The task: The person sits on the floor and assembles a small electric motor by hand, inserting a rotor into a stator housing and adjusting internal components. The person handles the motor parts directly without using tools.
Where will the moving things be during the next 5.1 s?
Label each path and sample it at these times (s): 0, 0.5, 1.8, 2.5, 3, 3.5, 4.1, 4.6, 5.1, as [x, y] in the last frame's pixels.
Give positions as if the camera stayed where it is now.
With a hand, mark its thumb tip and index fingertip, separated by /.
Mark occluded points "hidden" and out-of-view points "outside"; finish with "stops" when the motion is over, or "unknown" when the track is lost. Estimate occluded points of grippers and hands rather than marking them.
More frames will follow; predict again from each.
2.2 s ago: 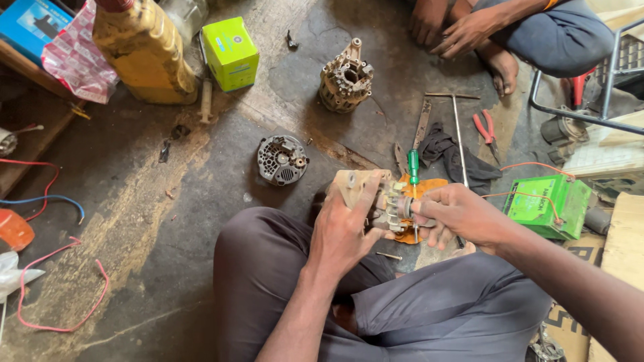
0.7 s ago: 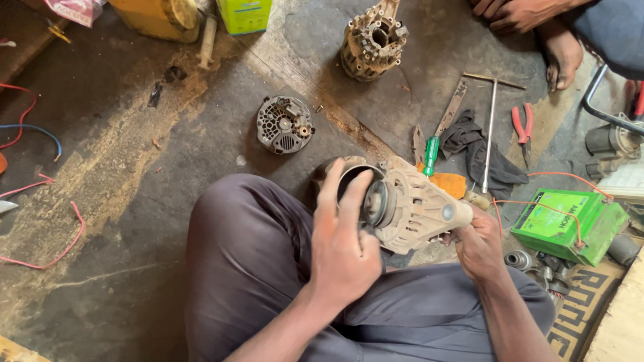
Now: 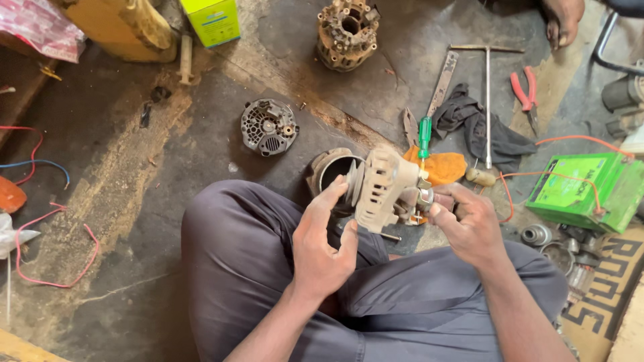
left hand: [349, 224]/[341, 185] [355, 225]/[349, 189] [401, 233]/[381, 141] [391, 225]/[379, 145] [394, 223]/[377, 143] [389, 224]/[375, 145] [390, 226]/[374, 144] [390, 224]/[376, 142] [395, 226]/[376, 140]
right hand: [435, 210]/[431, 201] [437, 210]/[436, 196] [430, 209]/[436, 192] [424, 197]/[427, 218] [428, 194]/[426, 214] [439, 192]/[430, 207] [424, 207]/[431, 188] [423, 207]/[429, 188] [422, 199]/[419, 194]

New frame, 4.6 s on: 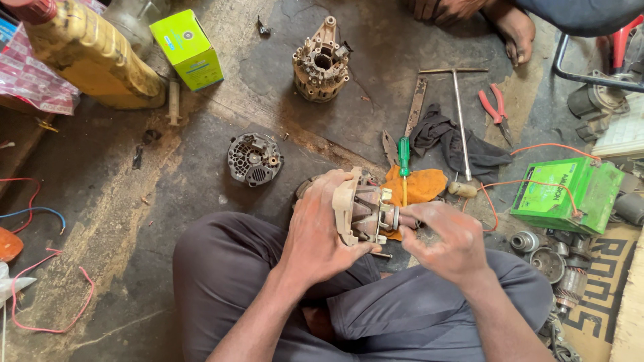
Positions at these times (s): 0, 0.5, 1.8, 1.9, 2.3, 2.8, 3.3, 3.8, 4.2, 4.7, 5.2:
right hand: [405, 227]/[408, 210] [406, 219]/[404, 214] [407, 222]/[406, 213] [410, 223]/[410, 213] [406, 224]/[405, 209] [404, 216]/[400, 212] [410, 229]/[415, 210] [408, 215]/[407, 219] [412, 228]/[413, 215] [421, 211]/[413, 221] [408, 233]/[412, 221]

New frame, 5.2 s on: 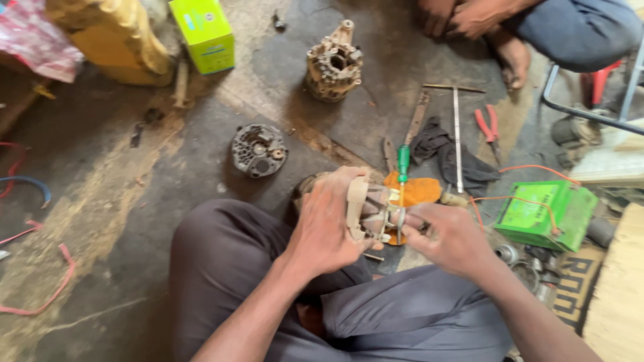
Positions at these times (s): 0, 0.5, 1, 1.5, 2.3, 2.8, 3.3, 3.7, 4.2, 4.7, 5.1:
right hand: [408, 233]/[411, 222] [407, 217]/[408, 234] [405, 220]/[408, 230] [414, 233]/[416, 212] [412, 223]/[416, 227] [409, 228]/[413, 216] [411, 212]/[405, 228] [418, 207]/[413, 228] [413, 209]/[410, 231] [409, 217]/[409, 226] [413, 229]/[415, 216]

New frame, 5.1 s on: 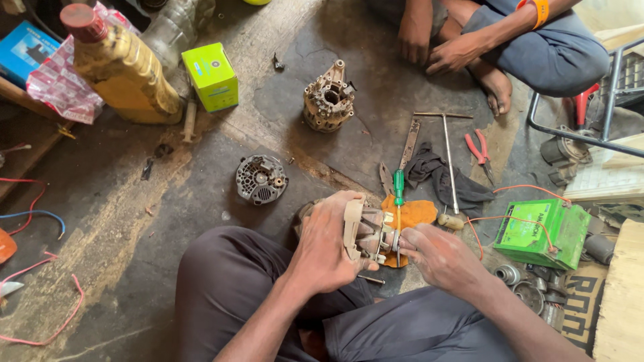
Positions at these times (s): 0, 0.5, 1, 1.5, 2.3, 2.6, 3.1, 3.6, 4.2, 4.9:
right hand: [406, 254]/[407, 241] [425, 229]/[421, 251] [418, 231]/[419, 252] [414, 237]/[418, 250] [413, 233]/[414, 253] [410, 248]/[416, 232] [411, 236]/[413, 254] [417, 254]/[414, 225] [414, 229]/[414, 246] [411, 240]/[411, 246]

